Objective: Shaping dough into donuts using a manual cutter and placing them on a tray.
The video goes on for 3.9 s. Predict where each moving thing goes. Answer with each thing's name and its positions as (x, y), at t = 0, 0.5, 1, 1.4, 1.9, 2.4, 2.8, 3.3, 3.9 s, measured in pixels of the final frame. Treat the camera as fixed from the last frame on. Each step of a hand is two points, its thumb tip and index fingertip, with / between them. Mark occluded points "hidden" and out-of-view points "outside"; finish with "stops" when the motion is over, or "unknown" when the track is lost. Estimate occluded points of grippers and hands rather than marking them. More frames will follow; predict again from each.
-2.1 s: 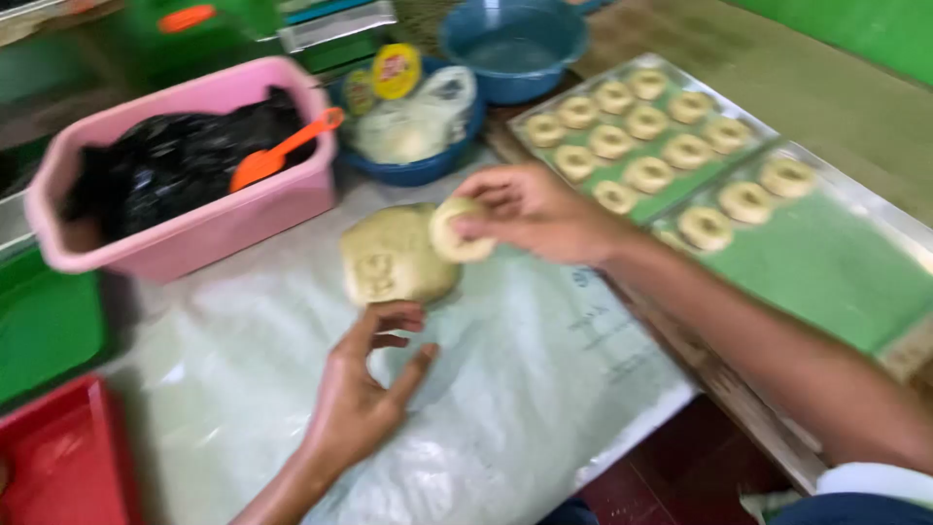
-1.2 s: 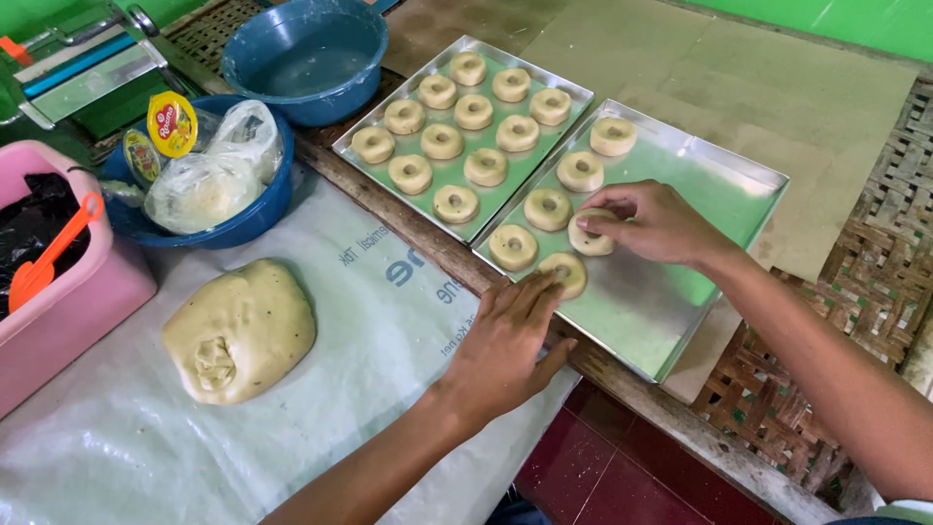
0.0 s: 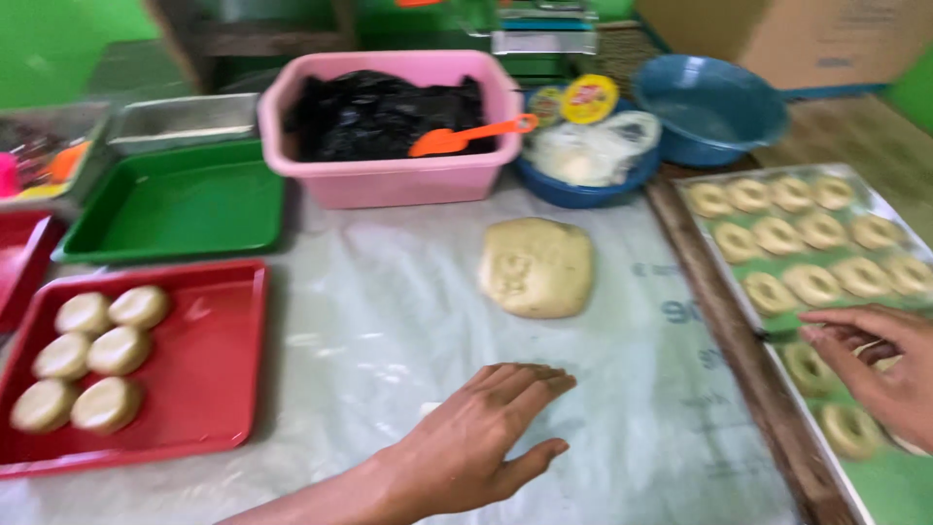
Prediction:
round piece of donut dough: (105, 404) (105, 404) (105, 404) (105, 404) (105, 409) (115, 407) (124, 417) (292, 323) (415, 303)
left hand: (559, 453)/(570, 380) (373, 386)/(372, 339) (361, 371)/(368, 350) (354, 368)/(346, 342) (355, 364)/(345, 341) (354, 364)/(345, 341) (352, 380)/(340, 340) (302, 327)/(325, 315) (404, 298)/(412, 292)
right hand: (816, 331)/(809, 311) (423, 331)/(419, 308) (97, 416)/(86, 384) (53, 449)/(39, 397) (66, 450)/(62, 400) (80, 445)/(80, 397) (86, 435)/(89, 399) (256, 341)/(257, 309) (422, 291)/(412, 281)

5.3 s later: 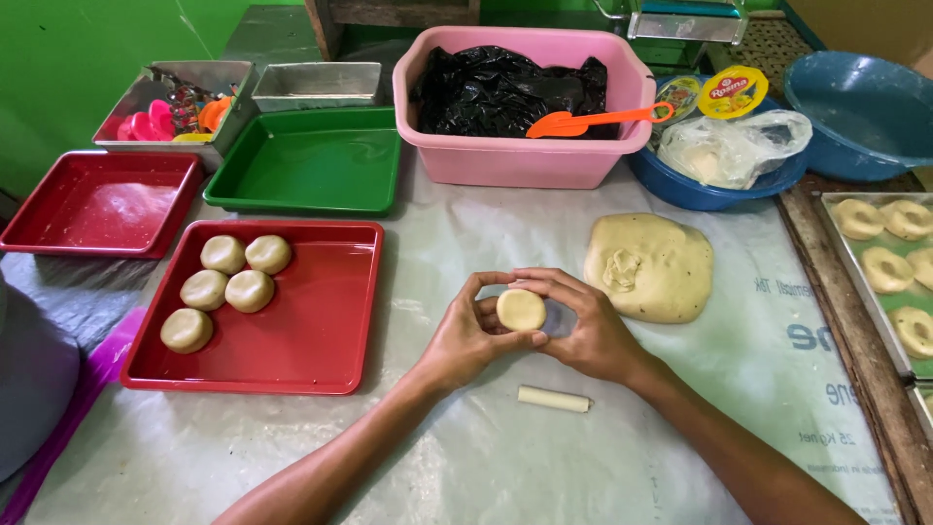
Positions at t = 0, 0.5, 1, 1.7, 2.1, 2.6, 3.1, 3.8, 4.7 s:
round piece of donut dough: (520, 309) (532, 318) (537, 336) (513, 311) (511, 313) (515, 325) (514, 327) (510, 330) (514, 334)
small white tube cutter: (554, 398) (554, 398) (554, 398) (554, 398) (555, 382) (560, 298) (532, 306) (524, 309) (519, 312)
left hand: (538, 338)/(511, 281) (538, 332)/(519, 282) (549, 354)/(515, 277) (525, 318)/(498, 264) (524, 336)/(517, 290) (532, 355)/(515, 298) (533, 355)/(519, 307) (522, 326)/(518, 303) (517, 329)/(517, 304)
right hand: (523, 340)/(512, 287) (519, 348)/(517, 299) (515, 358)/(505, 322) (514, 361)/(519, 279) (550, 409)/(564, 381) (553, 305)/(554, 298) (526, 308)/(519, 293) (518, 322)/(509, 298) (524, 314)/(517, 294)

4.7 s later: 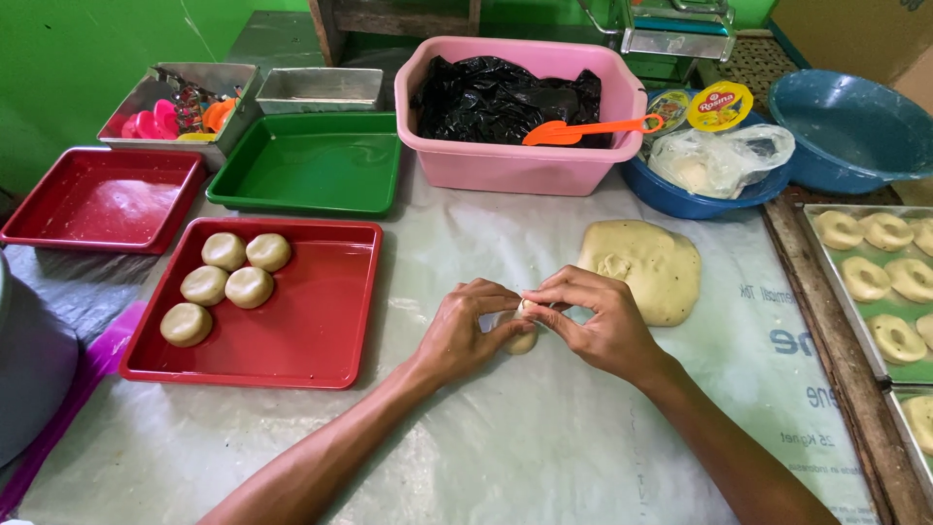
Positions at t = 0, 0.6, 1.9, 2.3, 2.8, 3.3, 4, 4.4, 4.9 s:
small white tube cutter: (523, 312) (521, 315) (523, 311) (523, 311) (522, 312) (523, 313) (521, 314) (524, 317) (563, 326)
left hand: (521, 329)/(522, 305) (513, 329)/(518, 309) (525, 360)/(526, 276) (527, 360)/(523, 277) (526, 362)/(523, 278) (527, 363)/(523, 279) (527, 363)/(524, 279) (527, 364)/(526, 281) (523, 361)/(515, 330)
right hand: (530, 313)/(524, 293) (521, 317)/(518, 300) (512, 316)/(527, 303) (516, 318)/(513, 300) (509, 317)/(524, 307) (514, 320)/(522, 306) (512, 320)/(528, 307) (526, 318)/(525, 298) (561, 289)/(554, 285)

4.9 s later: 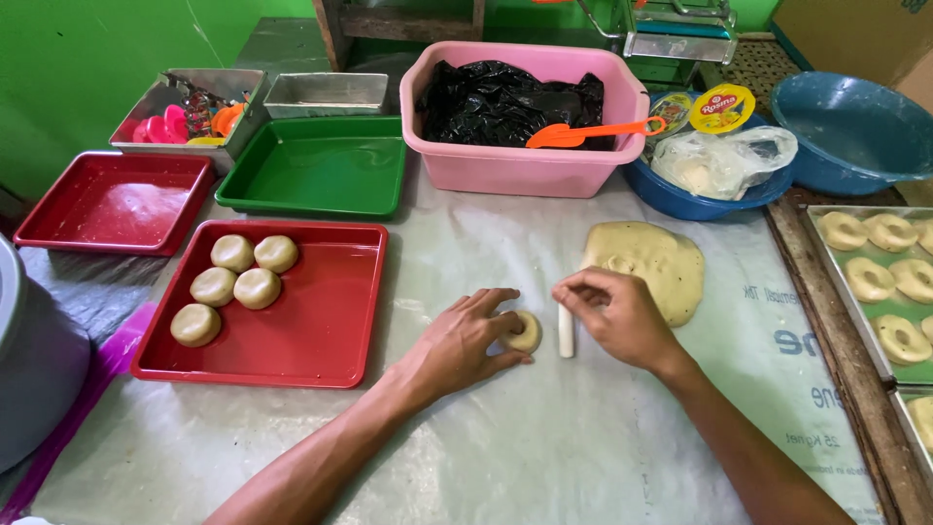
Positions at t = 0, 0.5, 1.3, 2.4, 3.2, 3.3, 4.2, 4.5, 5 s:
round piece of donut dough: (520, 331) (520, 333) hidden (521, 334) (643, 303) (738, 315) outside outside outside
small white tube cutter: (566, 325) (565, 347) (522, 415) stops
left hand: (526, 361)/(518, 330) (523, 361)/(520, 332) (563, 407)/(537, 314) (535, 369)/(507, 312) (602, 310)/(589, 263) (655, 315)/(648, 289) outside outside outside
right hand: (563, 290)/(557, 286) (546, 316)/(549, 315) (557, 299)/(550, 290) (521, 337)/(520, 314) (660, 296)/(642, 272) (744, 305)/(725, 276) outside outside outside

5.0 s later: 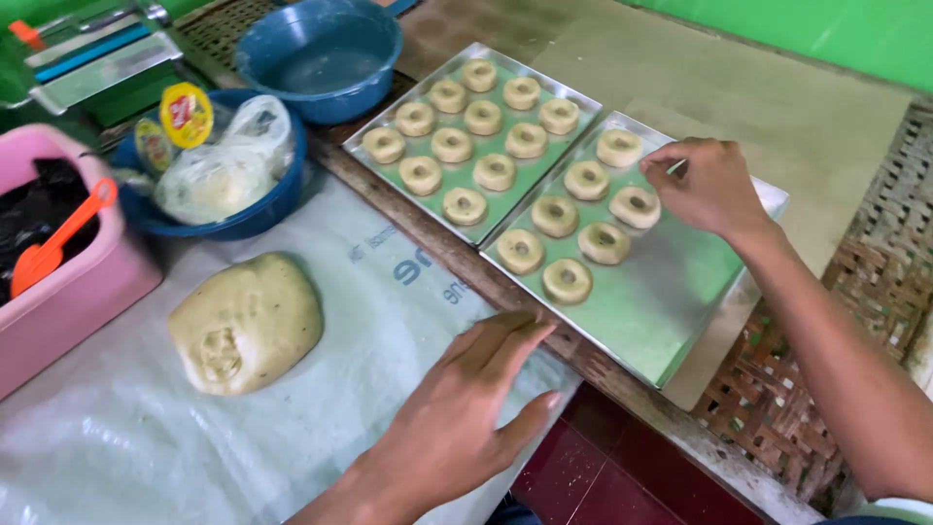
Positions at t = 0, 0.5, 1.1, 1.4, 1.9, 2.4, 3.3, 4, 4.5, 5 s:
round piece of donut dough: outside outside outside outside outside outside outside (130, 452) (137, 449) (142, 449)
left hand: (551, 402)/(548, 321) outside/(205, 468) outside outside outside outside outside (46, 515)/(74, 480) (63, 505)/(80, 477) (88, 512)/(48, 488)
right hand: (650, 173)/(640, 168) (405, 231)/(399, 220) outside outside outside outside outside (63, 478)/(48, 472) (90, 483)/(64, 451) (126, 464)/(109, 450)

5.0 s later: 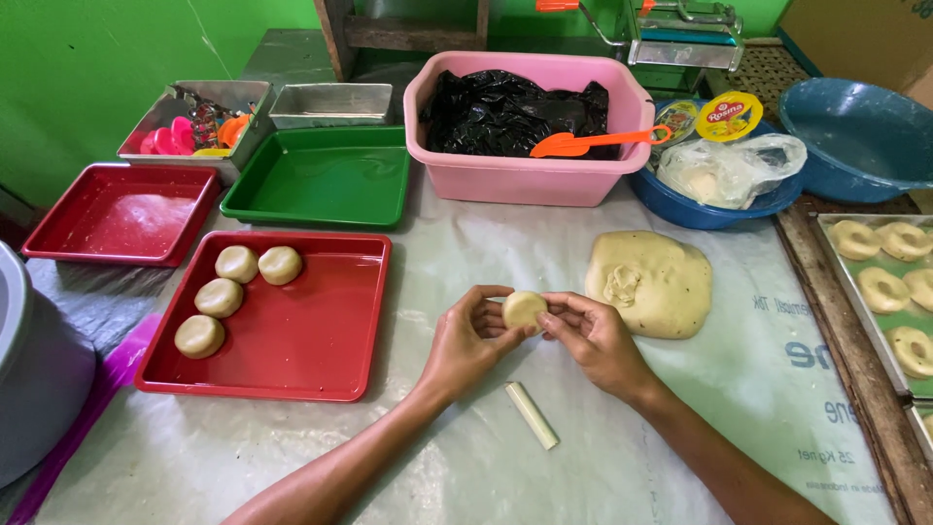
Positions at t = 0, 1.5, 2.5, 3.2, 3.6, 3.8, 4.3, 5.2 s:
small white tube cutter: (532, 414) (531, 413) (542, 294) (533, 298) (535, 297) (536, 299) (535, 306) (533, 307)
left hand: (529, 330)/(512, 294) (535, 346)/(521, 300) (542, 351)/(527, 298) (538, 352)/(525, 300) (535, 349)/(523, 297) (535, 350)/(524, 298) (540, 333)/(526, 288) (529, 320)/(532, 299)
right hand: (547, 320)/(535, 301) (513, 421)/(520, 380) (551, 290)/(545, 265) (538, 297)/(533, 272) (542, 296)/(537, 272) (542, 299)/(537, 275) (540, 306)/(535, 286) (537, 310)/(532, 291)

